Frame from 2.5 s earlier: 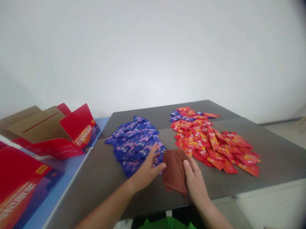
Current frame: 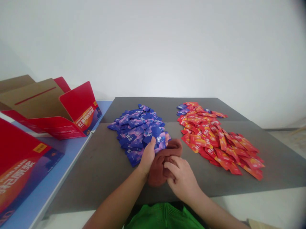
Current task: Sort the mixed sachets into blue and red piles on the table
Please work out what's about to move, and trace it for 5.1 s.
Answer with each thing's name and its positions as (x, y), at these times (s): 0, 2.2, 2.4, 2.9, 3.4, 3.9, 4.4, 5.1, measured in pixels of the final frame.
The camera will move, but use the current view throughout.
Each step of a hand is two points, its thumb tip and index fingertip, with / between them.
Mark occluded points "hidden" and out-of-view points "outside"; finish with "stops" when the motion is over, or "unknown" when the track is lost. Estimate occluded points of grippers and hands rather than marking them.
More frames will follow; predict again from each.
brown cloth: (164, 163) hidden (181, 160) (181, 160) (180, 158) (192, 156) (188, 175) (170, 181)
blue sachet: (183, 113) (176, 109) (173, 106) (185, 104) (199, 130) (192, 131) (180, 134) (180, 144)
right hand: (173, 172)/(164, 166) (179, 112)/(179, 109) (174, 110)/(175, 107) (187, 105)/(186, 109) (203, 128)/(203, 133) (203, 138)/(201, 147) (188, 135)/(185, 138) (179, 140)/(178, 140)

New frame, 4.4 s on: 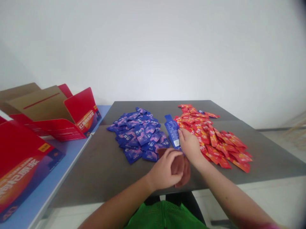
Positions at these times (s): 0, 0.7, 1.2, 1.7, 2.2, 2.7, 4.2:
brown cloth: (179, 167) (163, 174) (165, 171) (152, 151) (142, 168) (143, 165) hidden
blue sachet: (173, 132) (174, 142) (176, 141) (181, 178) (172, 130) (158, 134) hidden
left hand: (180, 174)/(185, 154) (159, 181)/(159, 161) (162, 175)/(159, 157) (152, 152)/(149, 138) (139, 166)/(132, 152) (141, 162)/(133, 149) unknown
right hand: (179, 132)/(178, 136) (173, 138)/(172, 139) (183, 148)/(180, 143) (185, 175)/(176, 175) (177, 131)/(173, 129) (157, 135)/(156, 132) (207, 113)/(209, 113)

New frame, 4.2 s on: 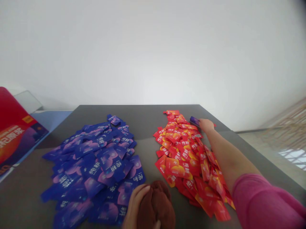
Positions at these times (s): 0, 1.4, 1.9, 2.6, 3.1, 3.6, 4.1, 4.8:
brown cloth: hidden hidden outside outside outside (210, 204) (232, 196) (208, 215)
blue sachet: (195, 122) (121, 161) (97, 171) (103, 165) stops
pile of red sachets: (187, 159) (187, 159) (187, 159) (187, 159) (187, 159) (200, 155) (208, 152) (210, 155)
right hand: (196, 124)/(198, 122) (131, 165)/(131, 158) (103, 183)/(108, 171) outside outside outside/(202, 208) (230, 205)/(227, 193) outside/(204, 220)

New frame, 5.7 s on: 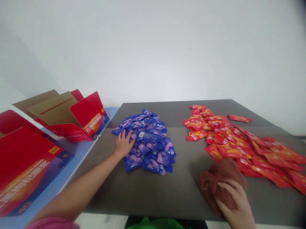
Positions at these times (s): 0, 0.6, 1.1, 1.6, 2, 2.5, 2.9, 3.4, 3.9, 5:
brown cloth: (222, 182) (222, 184) (222, 183) (221, 183) (229, 183) (226, 181) (233, 181) (232, 182) (229, 184) hidden
pile of red sachets: (239, 144) (239, 144) (239, 144) (239, 144) (239, 144) (236, 142) (232, 140) (237, 143) (232, 140) (232, 140)
left hand: (135, 139)/(131, 131) (134, 133)/(132, 126) (134, 156)/(136, 146) (158, 171)/(167, 164) (186, 131)/(187, 121) (203, 135)/(201, 127) (227, 149)/(227, 141) (195, 125)/(195, 121) (195, 131)/(193, 126) unknown
right hand: (217, 194)/(217, 186) (216, 193)/(217, 186) (216, 193)/(216, 185) (215, 190)/(214, 182) (219, 193)/(220, 186) (215, 196)/(217, 187) (220, 196)/(221, 188) (216, 195)/(218, 186) (217, 193)/(216, 183) outside/(143, 203)

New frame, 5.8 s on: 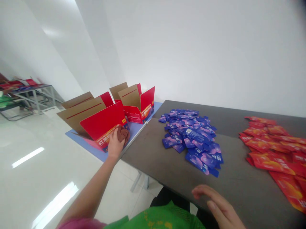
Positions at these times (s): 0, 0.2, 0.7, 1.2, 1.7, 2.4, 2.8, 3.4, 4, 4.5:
brown cloth: (122, 135) (123, 132) (129, 129) (138, 130) hidden hidden hidden hidden hidden hidden
pile of red sachets: (277, 153) (277, 153) (277, 153) (277, 153) (277, 153) (277, 153) (277, 153) outside outside outside
red sachet: hidden hidden (304, 198) outside (283, 187) (293, 206) (289, 204) (292, 194) (292, 182) (292, 180)
red sachet: hidden hidden (270, 161) (270, 161) (271, 159) (256, 174) (262, 186) (258, 178) (263, 166) (264, 166)
left hand: (124, 138)/(118, 128) (126, 135)/(121, 125) (133, 131)/(128, 122) (177, 141)/(180, 128) (258, 164)/(261, 154) (258, 187)/(243, 167) (266, 215)/(267, 196) (295, 220)/(299, 209) (298, 196)/(296, 184) (297, 195)/(297, 185)
right hand: (206, 202)/(196, 195) (204, 202)/(193, 195) (216, 212)/(205, 205) (298, 208)/outside (273, 203)/(270, 191) (276, 212)/(273, 198) (291, 210)/(273, 194) outside outside outside

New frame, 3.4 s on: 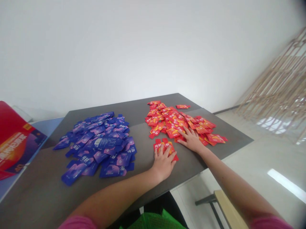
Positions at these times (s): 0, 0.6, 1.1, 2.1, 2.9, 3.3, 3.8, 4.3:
pile of red sachets: (181, 124) (177, 122) (175, 120) (170, 113) stops
red sachet: (170, 149) (170, 139) (170, 138) (164, 127) (164, 134) stops
red sachet: (159, 149) (160, 139) (160, 138) (155, 128) (155, 133) (154, 134) (156, 136) (156, 136)
red sachet: hidden hidden hidden hidden hidden (170, 124) (169, 124) (172, 131)
left hand: (176, 162)/(176, 153) (174, 145)/(173, 138) (174, 145)/(173, 138) (166, 133)/(164, 128) (159, 138)/(157, 131) (159, 139)/(158, 132) (172, 152)/(177, 147) (169, 150)/(174, 145)
right hand: (178, 141)/(178, 132) (182, 133)/(185, 123) (189, 131)/(193, 125) (172, 121)/(175, 114) (167, 144)/(164, 137) (166, 142)/(164, 135) (172, 128)/(169, 127) (179, 137)/(175, 137)

